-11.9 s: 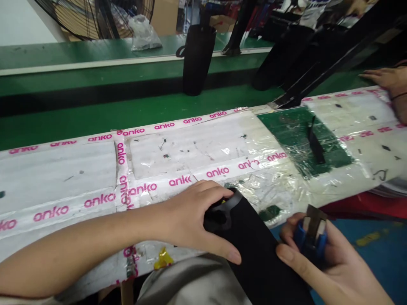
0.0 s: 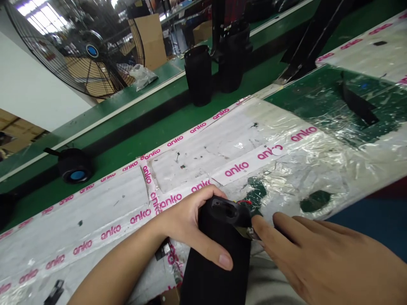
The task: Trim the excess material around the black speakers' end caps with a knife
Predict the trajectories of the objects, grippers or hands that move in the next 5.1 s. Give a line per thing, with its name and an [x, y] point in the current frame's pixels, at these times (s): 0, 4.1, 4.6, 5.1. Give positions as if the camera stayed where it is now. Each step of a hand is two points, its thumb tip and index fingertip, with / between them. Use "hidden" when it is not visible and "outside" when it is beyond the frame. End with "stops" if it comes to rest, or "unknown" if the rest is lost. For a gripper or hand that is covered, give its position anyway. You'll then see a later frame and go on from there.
black cylindrical speaker: [218, 254] [105, 149] stops
black cylindrical speaker: [198, 75] [241, 249] [245, 254] [282, 255]
blue-handled utility knife: [252, 234] hidden [306, 232] [341, 223]
left hand: [228, 286]/[225, 208] [241, 283]/[220, 210] [251, 271]/[223, 212] [271, 277]/[245, 217]

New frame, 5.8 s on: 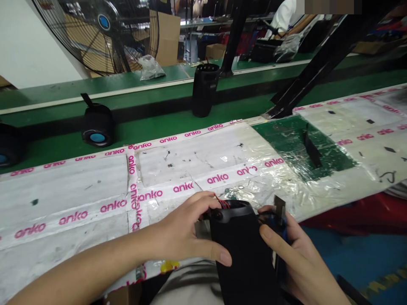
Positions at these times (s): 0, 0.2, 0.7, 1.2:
black cylindrical speaker: [245, 256] [231, 264] [206, 260] [205, 247]
blue-handled utility knife: [279, 227] [260, 222] [260, 237] [235, 234]
left hand: [238, 274]/[224, 216] [243, 300]/[221, 224] [231, 263]/[205, 214] [219, 262]/[202, 211]
right hand: [260, 216]/[258, 208] [247, 221]/[235, 212] [268, 240]/[249, 221] [265, 247]/[231, 223]

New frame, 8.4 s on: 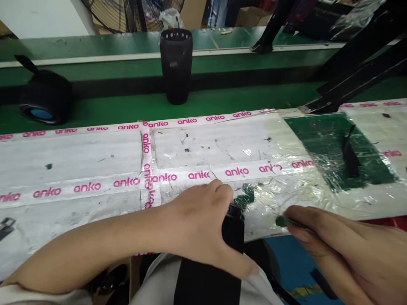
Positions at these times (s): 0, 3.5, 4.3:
black cylindrical speaker: [213, 267] [225, 252] [232, 253]
left hand: [256, 275]/[221, 215] [239, 275]/[226, 210] [241, 270]/[239, 222]

